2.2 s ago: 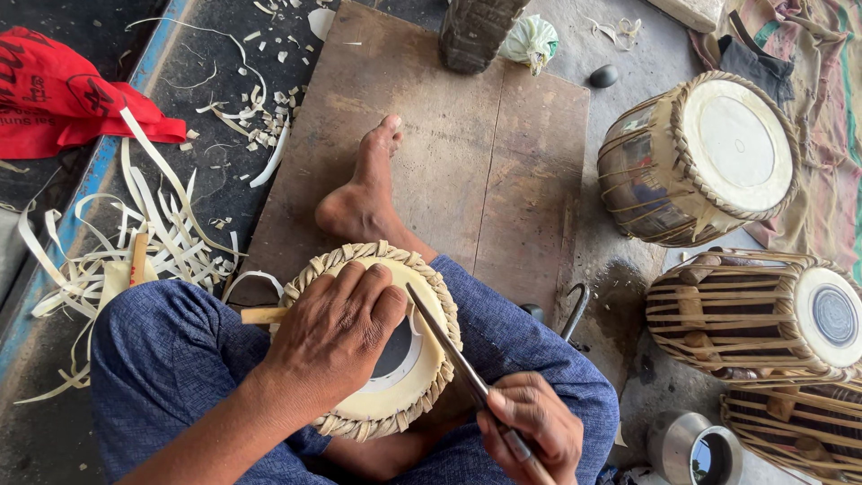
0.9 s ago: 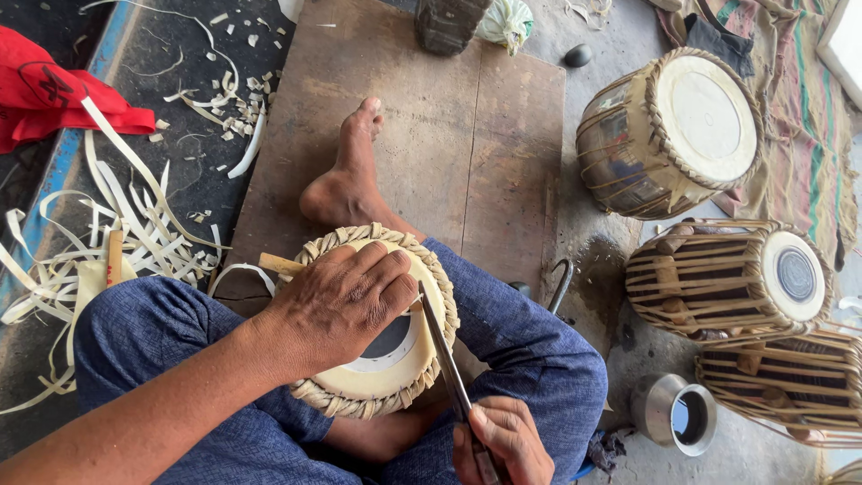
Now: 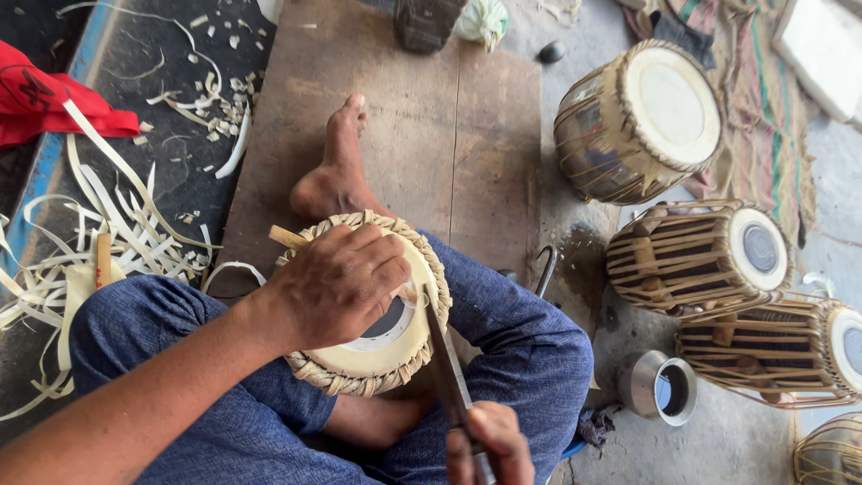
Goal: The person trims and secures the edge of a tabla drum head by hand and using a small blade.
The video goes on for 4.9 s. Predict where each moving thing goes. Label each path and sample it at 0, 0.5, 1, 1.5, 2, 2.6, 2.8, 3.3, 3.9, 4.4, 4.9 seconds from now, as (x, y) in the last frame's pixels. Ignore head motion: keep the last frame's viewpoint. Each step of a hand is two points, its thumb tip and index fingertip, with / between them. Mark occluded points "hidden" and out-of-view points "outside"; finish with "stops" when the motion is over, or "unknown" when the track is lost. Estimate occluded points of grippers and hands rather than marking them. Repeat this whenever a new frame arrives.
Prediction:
long metal blade tool: (453, 384) (503, 374) (476, 285) (500, 347) (481, 337) (474, 347) (469, 345) (460, 354) (449, 368) (444, 377) (442, 383)
flat bamboo strip: (294, 241) (347, 282) (347, 282) (359, 279) (268, 304) (272, 276) (274, 271) (276, 259) (280, 249) (284, 242) (291, 238)
left hand: (399, 289)/(398, 267) (346, 186)/(346, 160) (357, 394)/(296, 334) (365, 311)/(347, 282) (383, 278)/(378, 260) (384, 275)/(385, 252) (385, 272)/(387, 253) (388, 274)/(388, 252) (394, 282)/(391, 259) (387, 285)/(398, 259) (389, 274)/(391, 261)
right hand: (459, 428)/(477, 417) (510, 404)/(523, 383) (476, 290)/(479, 270) (482, 357)/(501, 331) (464, 352)/(481, 324) (467, 361)/(481, 342) (466, 365)/(479, 344) (461, 379)/(474, 361) (451, 399)/(467, 385) (444, 409)/(461, 399) (439, 418)/(460, 406)

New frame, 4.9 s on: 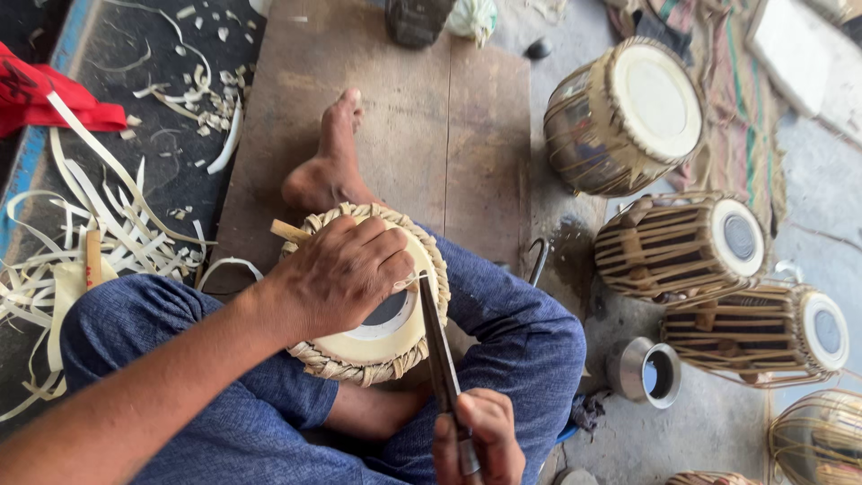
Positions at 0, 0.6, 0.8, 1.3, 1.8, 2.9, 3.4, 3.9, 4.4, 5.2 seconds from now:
long metal blade tool: (447, 381) (476, 264) (491, 276) (486, 328) (478, 321) (460, 335) (450, 345) (445, 365) (532, 354) (518, 344)
flat bamboo strip: (295, 236) (328, 286) (328, 286) (344, 275) (263, 305) (270, 264) (268, 253) (278, 238) (366, 266) (306, 194)
left hand: (395, 272)/(396, 259) (355, 379)/(291, 321) (341, 377)/(280, 335) (360, 283)/(376, 243) (378, 275)/(379, 257) (387, 280)/(394, 253) (389, 279)/(395, 257) (394, 285)/(402, 261) (398, 246)/(392, 214) (282, 220)/(290, 214)
right hand: (445, 416)/(467, 404) (479, 273)/(480, 255) (488, 288)/(493, 269) (467, 343)/(484, 318) (467, 335)/(481, 315) (465, 365)/(479, 346) (456, 378)/(471, 365) (450, 396)/(464, 389) (537, 397)/(551, 383) (527, 373)/(538, 355)

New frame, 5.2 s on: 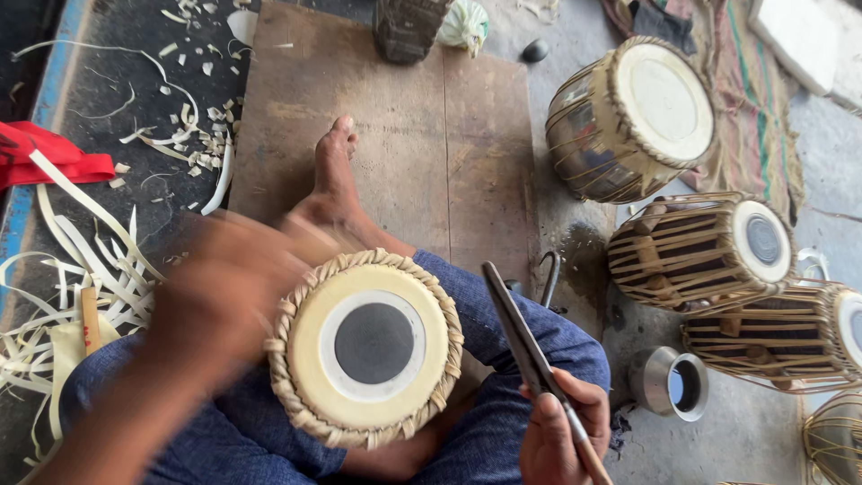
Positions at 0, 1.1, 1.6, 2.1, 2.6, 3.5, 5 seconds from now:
long metal blade tool: (540, 370) (547, 325) (491, 342) (478, 330) (475, 330) (477, 350) (464, 385)
flat bamboo strip: (307, 240) (348, 342) (276, 387) (276, 383) (276, 375) (273, 351) (269, 311)
left hand: (284, 270)/(292, 262) (348, 359)/(372, 314) (381, 325)/(377, 292) (392, 325)/(387, 294) (395, 322)/(387, 300) (395, 322)/(386, 300) (391, 326)/(395, 302)
right hand: (553, 401)/(562, 380) (564, 339)/(564, 315) (497, 373)/(512, 343) (490, 359)/(498, 332) (488, 356)/(493, 332) (494, 370)/(504, 358) (476, 419)/(493, 407)

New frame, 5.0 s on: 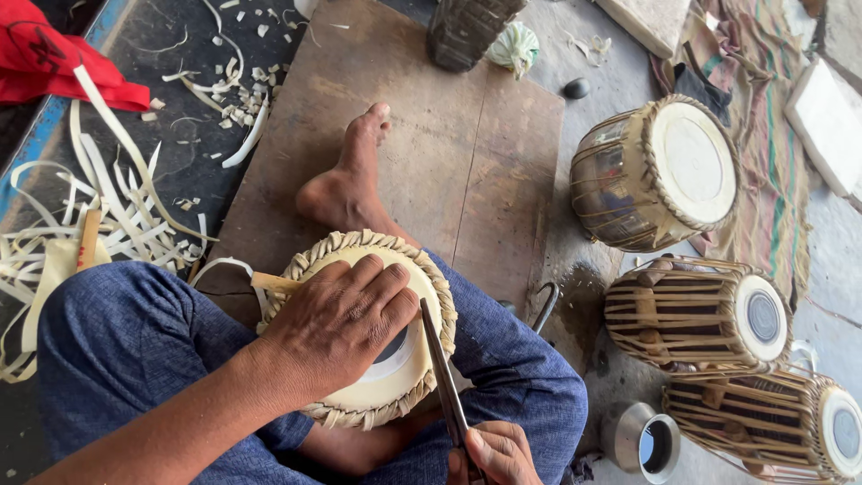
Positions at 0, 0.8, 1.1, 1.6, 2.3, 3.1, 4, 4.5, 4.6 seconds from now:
long metal blade tool: (451, 397) (488, 382) (488, 321) (502, 375) (484, 354) (511, 357) (547, 349) (469, 352) (470, 352)
flat bamboo strip: (279, 284) (346, 294) (346, 294) (353, 308) (262, 343) (259, 310) (262, 386) (259, 364) (260, 365)
left hand: (395, 323)/(403, 300) (334, 354)/(288, 305) (340, 414)/(285, 344) (364, 361)/(341, 320) (386, 307)/(386, 294) (383, 326)/(374, 316) (368, 363)/(373, 334) (393, 334)/(394, 293) (397, 333)/(394, 294)
right hand: (456, 434)/(477, 425) (492, 417)/(501, 395) (490, 330)/(494, 309) (481, 389)/(501, 364) (478, 375)/(492, 351) (523, 395)/(535, 377) (563, 396)/(572, 375) (484, 386)/(503, 362) (480, 383)/(499, 359)

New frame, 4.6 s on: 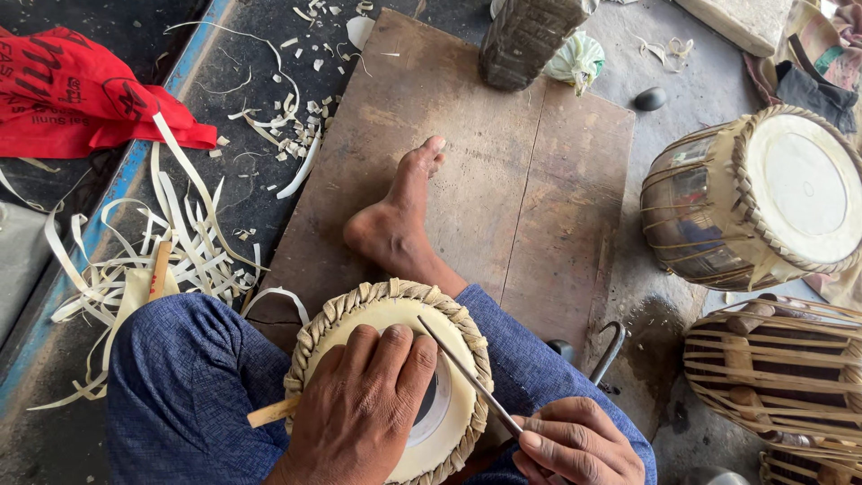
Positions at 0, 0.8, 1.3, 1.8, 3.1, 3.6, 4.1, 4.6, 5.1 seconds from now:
long metal blade tool: (498, 408) (492, 416) (485, 422) (483, 432) (564, 454) (517, 422) (498, 408) (499, 402) (500, 400)
flat bamboo strip: (279, 410) (280, 388) (283, 375) (291, 358) (277, 432) (279, 416) (282, 397) (286, 394) (289, 389)
left hand: (418, 384)/(417, 341) (418, 378)/(414, 350) (416, 376)/(414, 349) (419, 373)/(419, 349) (346, 420)/(361, 384) (405, 382)/(408, 341) (416, 374)/(417, 337) (422, 371)/(418, 337) (424, 367)/(420, 331)
right hand: (510, 444)/(530, 422) (508, 456)/(524, 437) (497, 468)/(517, 455) outside/(514, 474) outside (524, 472)/(553, 455) (510, 445)/(532, 428) (512, 436)/(529, 421) (510, 432)/(524, 415)

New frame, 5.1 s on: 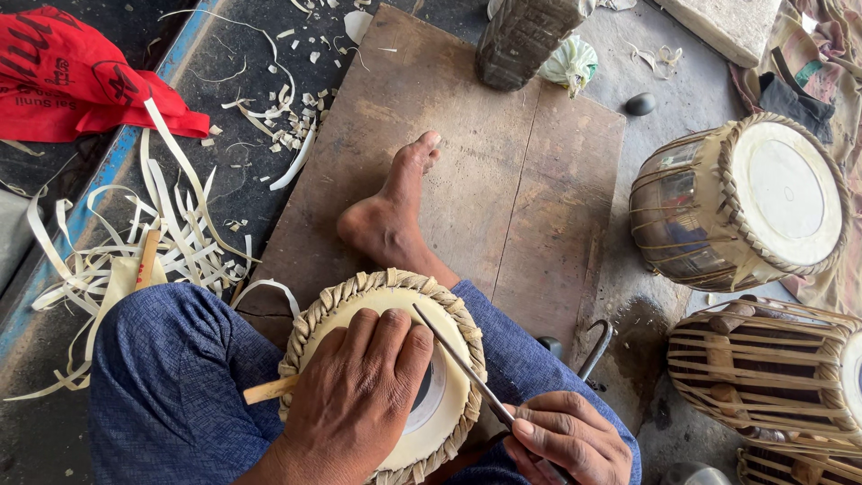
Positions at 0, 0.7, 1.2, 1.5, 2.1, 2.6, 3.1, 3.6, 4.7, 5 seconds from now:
long metal blade tool: (493, 401) (485, 414) (475, 423) (470, 430) (493, 474) (545, 445) (538, 444) outside outside outside
flat bamboo strip: (275, 388) (278, 367) (275, 354) (281, 342) (275, 311) (235, 336) (222, 333) (212, 331) hidden hidden
left hand: (417, 367)/(413, 330) (414, 366)/(411, 342) (410, 369)/(411, 339) (409, 371)/(415, 340) (381, 355)/(398, 354) (302, 317)/(310, 286) (327, 295)/(337, 281) (228, 353)/(236, 342) outside/(388, 423) outside/(401, 437)
right hand: (502, 434)/(517, 417) (399, 145)/(413, 160) (370, 164)/(423, 157) (355, 200)/(419, 151) (427, 231)/(443, 215) outside/(577, 477) (560, 484)/(564, 470) outside outside outside

